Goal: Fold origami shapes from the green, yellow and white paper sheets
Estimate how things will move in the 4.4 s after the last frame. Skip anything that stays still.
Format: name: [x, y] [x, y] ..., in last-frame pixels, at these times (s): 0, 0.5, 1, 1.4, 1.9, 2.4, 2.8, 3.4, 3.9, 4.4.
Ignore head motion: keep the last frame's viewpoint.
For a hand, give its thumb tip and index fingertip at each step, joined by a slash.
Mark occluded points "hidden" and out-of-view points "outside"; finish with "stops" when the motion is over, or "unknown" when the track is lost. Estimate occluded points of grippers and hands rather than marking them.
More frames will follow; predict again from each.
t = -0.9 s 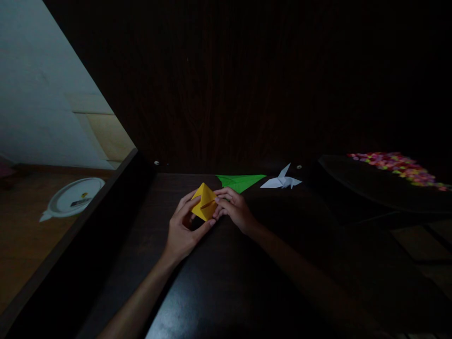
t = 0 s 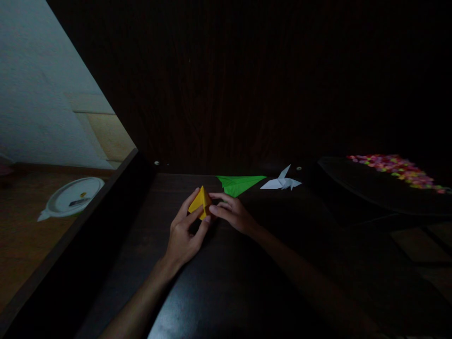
yellow origami paper: [202, 202] [210, 206] [206, 211] [205, 210] [200, 211] [209, 207] [209, 208] [211, 207] [210, 210] [209, 205]
left hand: [207, 218]/[211, 205] [207, 218]/[215, 203] [202, 214]/[197, 195] [199, 212]/[198, 197] [193, 215]/[200, 202] [210, 219]/[204, 197] [209, 214]/[202, 198] [207, 214]/[198, 209] [204, 212]/[202, 202] [209, 226]/[199, 194]
right hand: [208, 210]/[206, 196] [210, 213]/[203, 203] [213, 210]/[202, 202] [213, 212]/[200, 199] [213, 219]/[197, 204] [222, 216]/[212, 205] [215, 207]/[210, 194] [216, 216]/[208, 201] [224, 217]/[215, 213] [224, 206]/[219, 194]

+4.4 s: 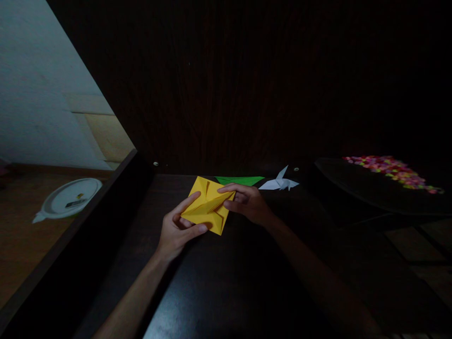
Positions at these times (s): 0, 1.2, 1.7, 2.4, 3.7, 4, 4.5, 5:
yellow origami paper: [208, 205] [208, 201] [207, 201] [209, 208] [188, 217] [183, 218] [185, 221] [188, 213]
left hand: [209, 226]/[198, 194] [196, 208]/[191, 194] [199, 208]/[186, 192] [198, 214]/[201, 205] [184, 205]/[179, 202] [185, 211]/[184, 209] [189, 214]/[187, 214] unknown
right hand: [223, 206]/[219, 195] [223, 196]/[219, 190] [219, 206]/[215, 189] [216, 210]/[217, 187] [196, 230]/[203, 219] [185, 240]/[197, 223] [180, 244]/[196, 228] [191, 230]/[203, 230]

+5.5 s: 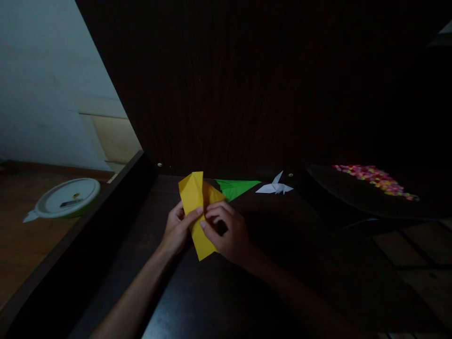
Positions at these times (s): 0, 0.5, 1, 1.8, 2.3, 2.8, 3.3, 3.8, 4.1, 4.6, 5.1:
yellow origami paper: [200, 212] [201, 200] [203, 208] [204, 210] [199, 227] [163, 230] [156, 220] [155, 227] [160, 226] [162, 221] [159, 216]
left hand: [202, 211]/[198, 204] [201, 203]/[199, 201] [193, 198]/[193, 196] [208, 206]/[202, 213] [193, 223]/[183, 229] [126, 249]/[122, 261] [148, 283]/[168, 262] [176, 278]/[171, 237] [170, 254]/[169, 230] [176, 245]/[164, 221] [181, 219]/[169, 202]
right hand: [204, 222]/[205, 221] [197, 231]/[195, 220] [224, 209]/[219, 204] [206, 230]/[203, 194] [221, 201]/[218, 207] [205, 183]/[209, 185] [198, 170]/[190, 171] [157, 193]/[157, 189] [160, 205]/[160, 192] [162, 200]/[162, 186] [179, 197]/[179, 183]

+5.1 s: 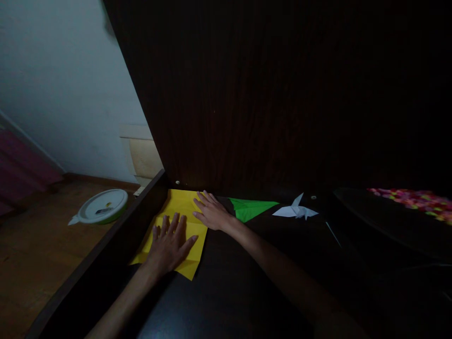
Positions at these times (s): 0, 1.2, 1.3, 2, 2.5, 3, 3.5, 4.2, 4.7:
green origami paper: [249, 208] [250, 213] [250, 213] [246, 224] [247, 231] [257, 279] [257, 286] [258, 279] [262, 280]
left hand: [193, 237]/[184, 218] [204, 214]/[199, 199] [203, 216]/[199, 200] [206, 218]/[201, 199] [211, 211]/[207, 194] [241, 249]/[257, 232] [241, 255]/[250, 244] [242, 241]/[243, 238] [239, 240]/[244, 240]
right hand: [193, 214]/[193, 200] [257, 216]/[248, 210] [256, 218]/[248, 212] [252, 235]/[246, 220] [259, 237]/[257, 238] [263, 286]/[260, 285] [266, 290]/[269, 294] [279, 295]/[266, 284] [288, 294]/[271, 285]

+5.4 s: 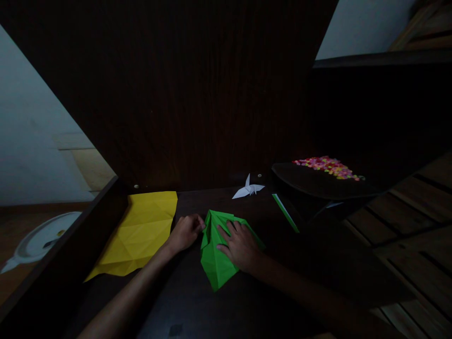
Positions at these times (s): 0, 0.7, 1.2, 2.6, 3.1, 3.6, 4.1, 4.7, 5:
green origami paper: [226, 248] [227, 252] [227, 260] [220, 261] stops
left hand: [202, 225]/[202, 228] [195, 238]/[209, 228] [198, 242]/[209, 240] [225, 246]/[219, 223] [225, 248]/[221, 223] [226, 248]/[219, 223] [227, 250]/[221, 224] [225, 254]/[223, 225] [223, 262]/[215, 227]
right hand: [216, 247]/[216, 227] [221, 256]/[220, 224] [223, 264]/[221, 231] [221, 241]/[219, 220] [225, 222]/[225, 220] [226, 238]/[229, 234] [235, 219]/[235, 220] [212, 247]/[207, 226] [213, 253]/[211, 225]

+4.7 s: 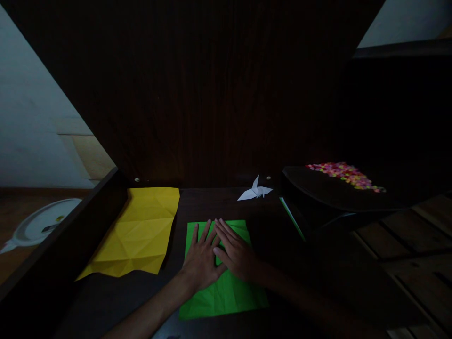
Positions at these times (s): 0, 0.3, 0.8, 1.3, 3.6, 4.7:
green origami paper: [221, 266] [221, 267] [221, 267] [222, 267] [157, 222] [150, 219]
left hand: [227, 260]/[227, 229] [225, 269]/[219, 230] unknown
right hand: [214, 252]/[210, 229] [214, 258]/[214, 227] [227, 263]/[228, 221] [231, 255]/[232, 217] [166, 197]/[169, 193] [138, 222]/[136, 208]

